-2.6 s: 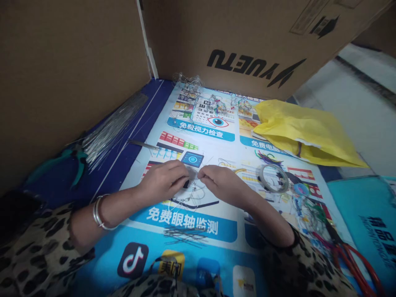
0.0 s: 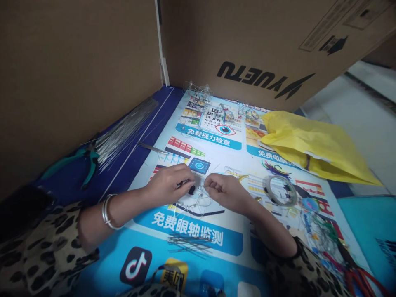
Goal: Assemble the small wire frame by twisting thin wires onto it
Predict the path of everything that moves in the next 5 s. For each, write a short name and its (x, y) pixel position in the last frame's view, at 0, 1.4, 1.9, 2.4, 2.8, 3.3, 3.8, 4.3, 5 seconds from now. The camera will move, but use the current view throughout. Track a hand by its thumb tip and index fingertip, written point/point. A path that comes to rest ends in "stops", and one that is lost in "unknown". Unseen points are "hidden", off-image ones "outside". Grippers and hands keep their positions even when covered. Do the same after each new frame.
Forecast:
left hand: (191, 182)/(193, 185) (191, 175)/(189, 178) (190, 179)/(189, 181) (169, 193)/(180, 197) (170, 212)/(184, 212) (179, 220)/(190, 219) (179, 220)/(191, 219) (179, 220)/(191, 217) (174, 218)/(188, 215)
right hand: (210, 189)/(207, 190) (207, 187)/(206, 189) (207, 188)/(206, 190) (206, 187)/(206, 189) (206, 187)/(205, 189) (206, 184)/(200, 187) (205, 183)/(198, 186) (207, 191)/(205, 193) (205, 192)/(204, 195)

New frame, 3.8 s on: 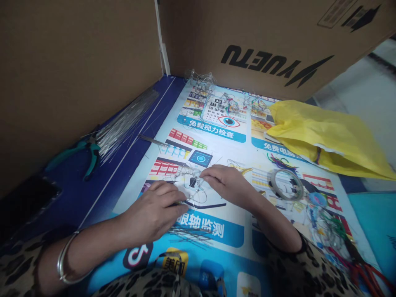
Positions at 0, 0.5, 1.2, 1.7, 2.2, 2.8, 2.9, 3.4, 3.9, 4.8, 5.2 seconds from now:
left hand: (180, 212)/(192, 211) (179, 212)/(191, 210) (174, 210)/(189, 208) (160, 195)/(168, 203) (166, 225)/(180, 214) (173, 228)/(186, 210) (174, 229)/(186, 210) (172, 224)/(180, 210) (168, 221)/(177, 208) (171, 202)/(176, 199) (181, 203)/(185, 201)
right hand: (206, 176)/(200, 178) (208, 184)/(207, 186) (206, 185)/(206, 188) (206, 184)/(206, 187) (206, 184)/(206, 187) (205, 184)/(206, 187) (205, 184)/(206, 187) (206, 185)/(206, 189) (205, 184)/(206, 188) (205, 184)/(205, 188) (205, 188)/(203, 190)

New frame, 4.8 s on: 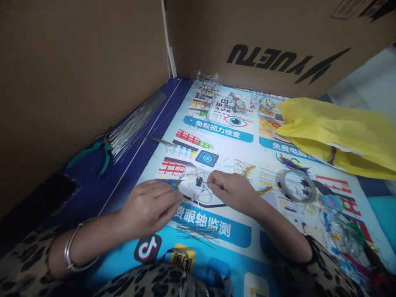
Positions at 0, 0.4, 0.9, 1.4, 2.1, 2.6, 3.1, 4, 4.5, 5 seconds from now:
left hand: (179, 199)/(183, 197) (188, 201)/(192, 200) (189, 201)/(196, 198) (189, 204)/(189, 204) (190, 203)/(195, 200) (190, 202)/(195, 199) (190, 202)/(188, 203) stops
right hand: (212, 184)/(211, 187) (211, 187)/(210, 189) (207, 189)/(203, 183) (211, 191)/(206, 193) (205, 201)/(205, 202) (203, 201)/(201, 206) (205, 203)/(204, 210) (209, 202)/(204, 206) stops

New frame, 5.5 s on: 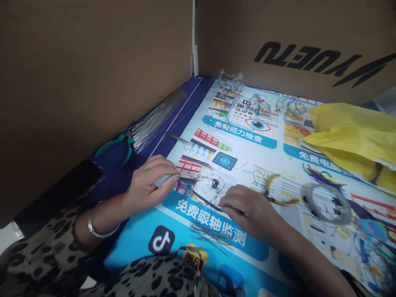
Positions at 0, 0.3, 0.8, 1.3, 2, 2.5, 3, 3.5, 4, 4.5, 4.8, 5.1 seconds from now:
left hand: (177, 177)/(181, 177) (175, 183)/(181, 184) (175, 189)/(187, 191) (174, 191)/(186, 194) (176, 190)/(186, 193) (176, 188)/(185, 192) (175, 188)/(185, 192) (175, 187)/(184, 192) (176, 187)/(184, 192) (176, 188)/(185, 192) (175, 187)/(186, 192) (176, 185)/(186, 189)
right hand: (224, 204)/(221, 210) (225, 204)/(221, 210) (225, 203)/(221, 211) (224, 204)/(221, 210) (225, 205)/(222, 211) (227, 205)/(222, 211) (227, 206)/(221, 201) (226, 204)/(224, 207) (223, 204)/(223, 209) (224, 204)/(224, 209) (226, 205)/(224, 210) (250, 192)/(243, 186)

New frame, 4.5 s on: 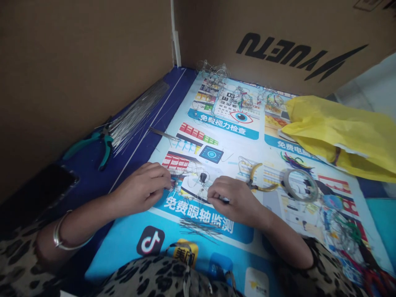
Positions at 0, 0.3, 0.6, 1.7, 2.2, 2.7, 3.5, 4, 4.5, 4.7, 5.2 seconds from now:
small silver wire frame: (192, 180) (193, 179) (193, 180) (200, 179) (202, 179) (201, 180) (197, 179) stops
left hand: (162, 185)/(172, 189) (162, 185)/(173, 189) (162, 182)/(174, 185) (198, 181)/(194, 183) (199, 181)/(196, 183) (197, 173)/(199, 177) (197, 164)/(197, 166) (195, 163)/(194, 167) (195, 164)/(196, 167) (196, 165)/(197, 167) (194, 170)/(197, 167)
right hand: (212, 196)/(212, 201) (214, 197)/(212, 202) (236, 183)/(229, 178) (235, 197)/(216, 188) (220, 199)/(206, 194) (221, 197)/(211, 195) (218, 195)/(211, 194) stops

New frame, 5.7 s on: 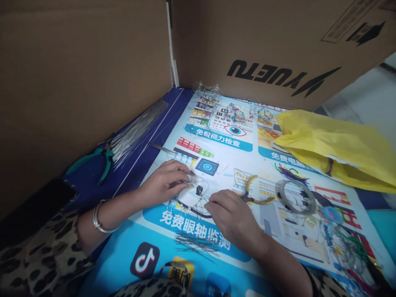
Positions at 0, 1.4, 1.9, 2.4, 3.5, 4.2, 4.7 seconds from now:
left hand: (188, 184)/(191, 183) (178, 184)/(183, 175) (177, 201)/(184, 200) (179, 213)/(186, 211) (176, 220)/(180, 218) stops

